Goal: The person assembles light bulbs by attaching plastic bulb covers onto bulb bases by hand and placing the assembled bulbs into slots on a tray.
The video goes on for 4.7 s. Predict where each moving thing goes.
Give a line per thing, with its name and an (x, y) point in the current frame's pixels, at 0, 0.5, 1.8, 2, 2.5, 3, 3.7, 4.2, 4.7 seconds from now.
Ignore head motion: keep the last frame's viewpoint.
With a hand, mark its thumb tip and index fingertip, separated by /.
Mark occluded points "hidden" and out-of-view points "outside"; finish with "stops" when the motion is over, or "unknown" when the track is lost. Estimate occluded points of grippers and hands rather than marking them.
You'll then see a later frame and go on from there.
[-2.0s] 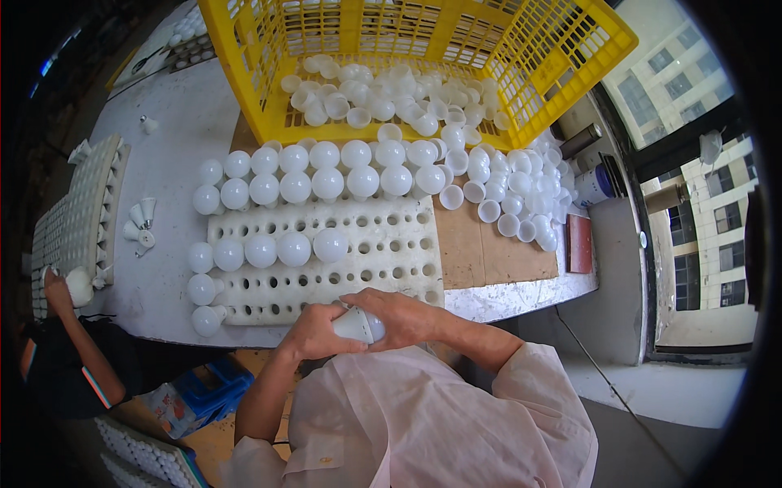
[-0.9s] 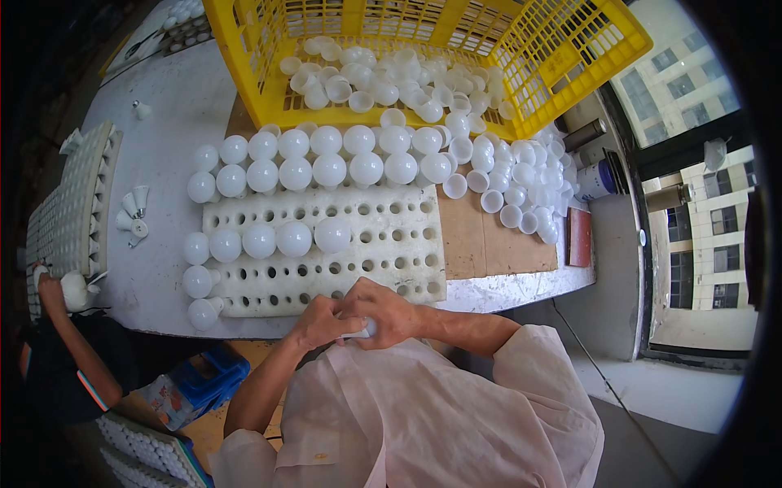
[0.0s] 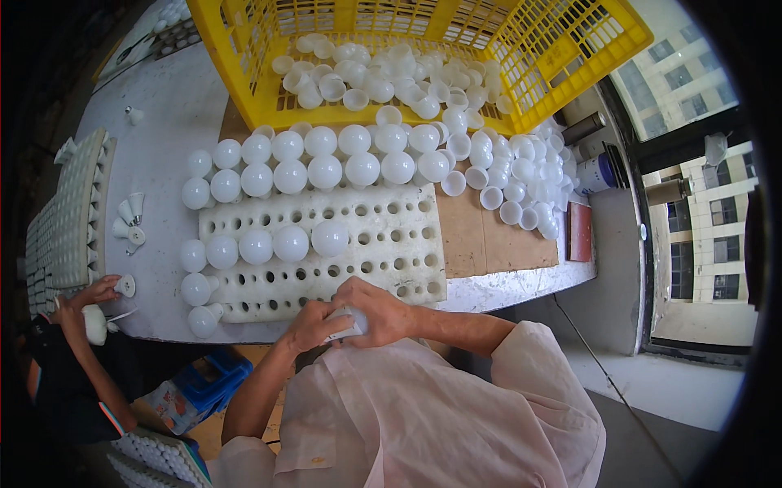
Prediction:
white LED light bulb: (348, 322) (378, 235) (369, 234) stops
white plastic bulb cover: (511, 212) (511, 212) (491, 200) (476, 219) (526, 266) (444, 303) (381, 314) (369, 324) (369, 330)
white LED bulb base: (125, 285) (125, 285) (130, 297) (184, 301) (396, 279) (419, 303) (342, 326) (339, 330) (348, 334)
left hand: (350, 322)/(347, 326) (248, 302)/(250, 290) (133, 290)/(132, 287) (176, 303)/(167, 284) (335, 303)/(334, 262) (370, 326)/(372, 296) (347, 348)/(343, 315) (351, 349)/(339, 320) (358, 347)/(349, 321)
right hand: (350, 340)/(335, 312) (378, 257)/(388, 218) (477, 214)/(493, 191) (463, 228)/(483, 210) (506, 279)/(497, 241) (454, 299)/(416, 280) (375, 343)/(360, 288) (364, 346)/(345, 293) (359, 346)/(339, 307)

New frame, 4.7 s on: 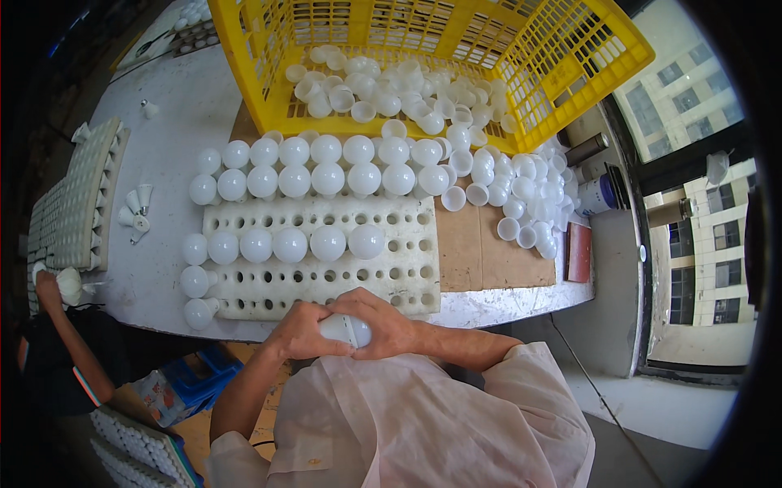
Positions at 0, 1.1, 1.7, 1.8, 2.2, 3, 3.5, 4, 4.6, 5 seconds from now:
white plastic bulb cover: (359, 332) (384, 302) (404, 240) stops
white LED bulb base: (336, 328) (356, 305) hidden hidden hidden hidden hidden hidden hidden hidden
white plastic bulb cover: hidden hidden hidden hidden hidden hidden hidden (492, 284) (408, 275) (366, 295)
white LED bulb base: hidden (149, 237) (149, 237) (149, 237) (149, 237) (149, 237) (149, 237) (148, 250) (139, 265) (324, 309)
left hand: (348, 350)/(342, 325) (352, 310)/(348, 301) (313, 315)/(312, 309) (296, 327)/(294, 323) (300, 336)/(296, 334) (288, 331)/(286, 326) (188, 278)/(184, 273) (151, 259)/(144, 242) (148, 270)/(147, 251) (329, 339)/(332, 307)
right hand: (350, 349)/(333, 309) (376, 325)/(377, 289) (468, 228)/(488, 202) (526, 210)/(546, 202) (530, 202)/(533, 205) (533, 257)/(538, 244) (544, 240)/(558, 244) (503, 284)/(500, 270) (396, 294)/(410, 247) (361, 329)/(353, 270)

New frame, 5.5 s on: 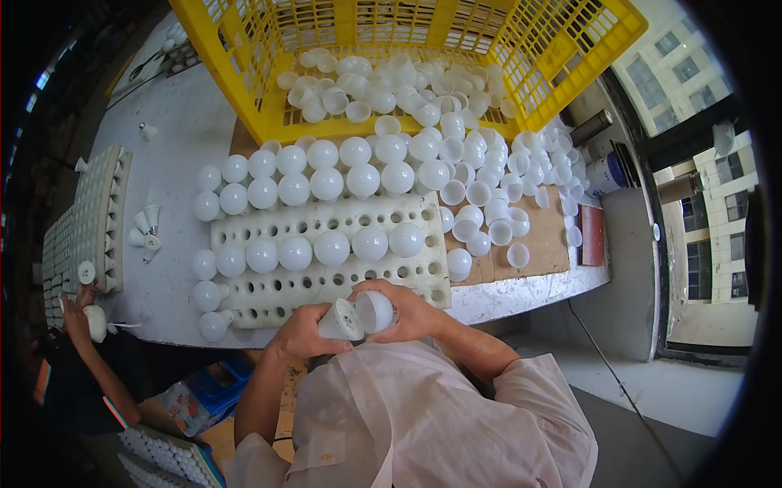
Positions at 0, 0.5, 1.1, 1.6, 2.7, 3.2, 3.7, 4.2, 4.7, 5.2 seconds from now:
white plastic bulb cover: (375, 312) (363, 328) (368, 330) (380, 316) (445, 235) stops
white LED bulb base: (340, 321) (338, 326) (344, 325) (358, 312) hidden hidden hidden hidden hidden hidden
white plastic bulb cover: (458, 264) (458, 264) (458, 264) (458, 264) (470, 254) (466, 288) (416, 281) (367, 310) (362, 318) (350, 334)
white LED bulb base: hidden (156, 263) (156, 263) (156, 263) (147, 263) (163, 263) (153, 307) (311, 332) (319, 332) (314, 340)
left hand: (349, 349)/(349, 320) (349, 350)/(340, 332) (364, 340)/(356, 330) (371, 319)/(368, 321) (159, 282)/(151, 273) (169, 277)/(159, 262) (159, 304)/(154, 300) (321, 348)/(327, 330) (335, 348)/(339, 329) (340, 352)/(337, 337)
right hand: (372, 343)/(355, 289) (363, 351)/(344, 303) (361, 346)/(347, 310) (368, 338)/(370, 300) (463, 261)/(481, 241) (465, 298)/(478, 271) (414, 309)/(410, 249) (363, 343)/(350, 287) (362, 349)/(344, 296) (349, 351)/(327, 313)

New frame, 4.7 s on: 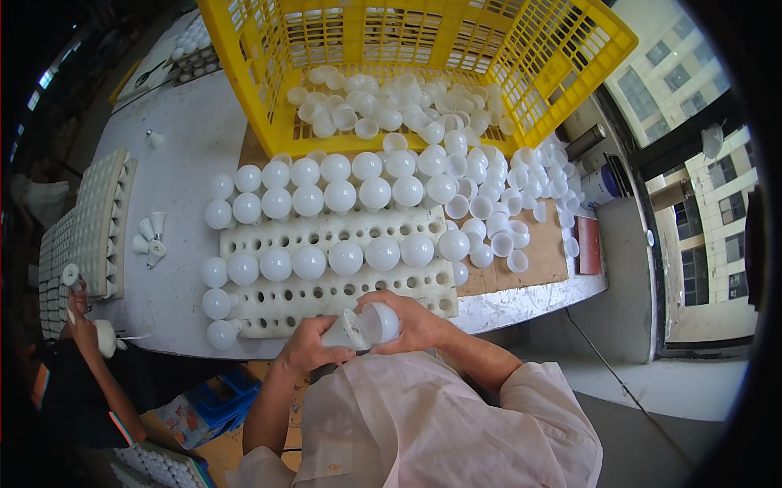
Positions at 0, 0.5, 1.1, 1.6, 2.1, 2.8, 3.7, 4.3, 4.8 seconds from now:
white plastic bulb cover: (379, 323) (366, 339) (361, 338) (345, 337) (256, 305) (246, 300) stops
white LED bulb base: (345, 332) (339, 340) (333, 336) (314, 336) hidden hidden hidden hidden hidden
white plastic bulb cover: hidden hidden hidden hidden hidden (447, 275) (485, 285) (412, 325) (384, 335)
white LED bulb base: hidden (157, 267) (157, 267) (157, 267) (157, 267) (174, 268) (290, 315) (395, 324) (376, 330)
left hand: (352, 353)/(354, 336) (356, 358)/(351, 344) (355, 346)/(351, 335) (341, 340)/(340, 338) (181, 306)/(180, 300) (172, 274)/(164, 261) (268, 342)/(270, 306) (375, 350)/(379, 325) (367, 356)/(367, 336)
right hand: (377, 354)/(360, 302) (365, 357)/(344, 318) (357, 352)/(337, 319) (341, 354)/(328, 326) (275, 323)/(251, 307) (437, 291)/(445, 277) (476, 299)/(487, 266) (395, 354)/(401, 305) (378, 363)/(374, 308)

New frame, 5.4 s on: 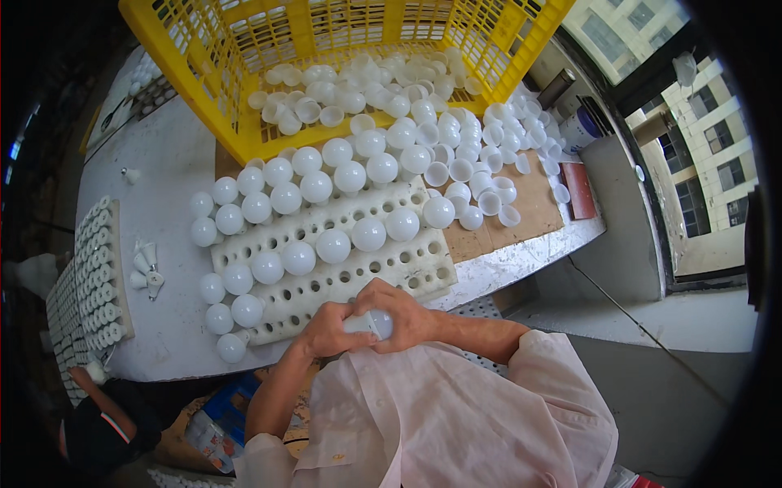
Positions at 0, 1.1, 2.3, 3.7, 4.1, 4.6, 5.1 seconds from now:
white plastic bulb cover: (380, 323) (276, 301) stops
white plastic bulb cover: hidden hidden (416, 275) (333, 310) (303, 294) stops
white LED bulb base: (154, 281) (166, 283) (358, 289) (298, 320) hidden hidden hidden
white LED bulb base: hidden hidden hidden (136, 281) (136, 281) (151, 278) (151, 306)
left hand: (371, 340)/(366, 325) (174, 283)/(165, 274) (360, 321)/(361, 292) (317, 338)/(312, 319) (170, 295)/(158, 288) (152, 283)/(156, 299) (166, 313)/(164, 309)
right hand: (372, 341)/(361, 314) (375, 287)/(371, 269) (411, 301)/(408, 251) (334, 327)/(323, 297) (323, 311)/(303, 286) (396, 297)/(396, 280) (467, 211)/(478, 218)

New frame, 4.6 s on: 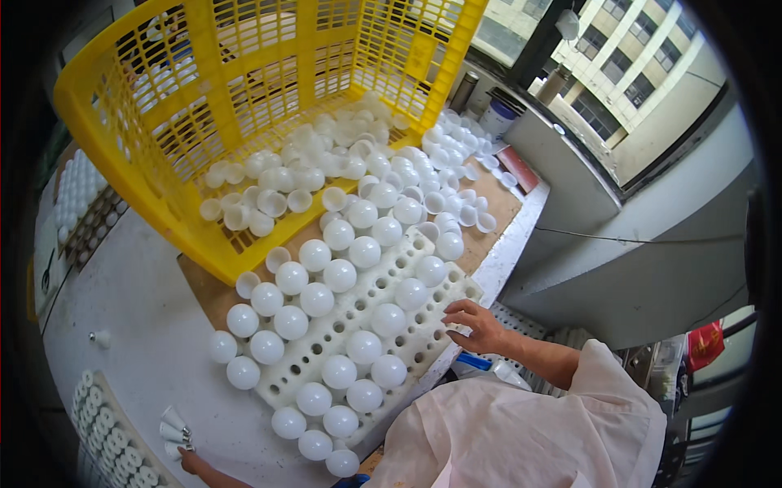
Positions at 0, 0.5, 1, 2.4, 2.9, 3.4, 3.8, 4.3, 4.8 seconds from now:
white plastic bulb cover: hidden (437, 240) (446, 265) (444, 354) (439, 368) (435, 367) (401, 346) stops
white LED bulb base: (175, 449) (206, 479) (280, 466) (436, 375) (437, 383) (431, 391) hidden hidden hidden
white LED bulb base: hidden hidden hidden (170, 444) (170, 444) (170, 444) (170, 444) (167, 440) (179, 469)
left hand: (179, 454)/(191, 466) (226, 478)/(219, 474) (286, 469)/(265, 447) (444, 391)/(422, 376) (443, 393)/(422, 381) (439, 402)/(416, 385) (227, 445)/(214, 445) (167, 438)/(177, 451) (199, 467)/(193, 468)
right hand: (445, 332)/(439, 319) (438, 234)/(445, 235) (445, 274)/(444, 249) (460, 377)/(416, 351) (445, 389)/(412, 366) (441, 385)/(420, 366) (413, 356)/(396, 335) (449, 339)/(442, 326) (448, 254)/(453, 229)

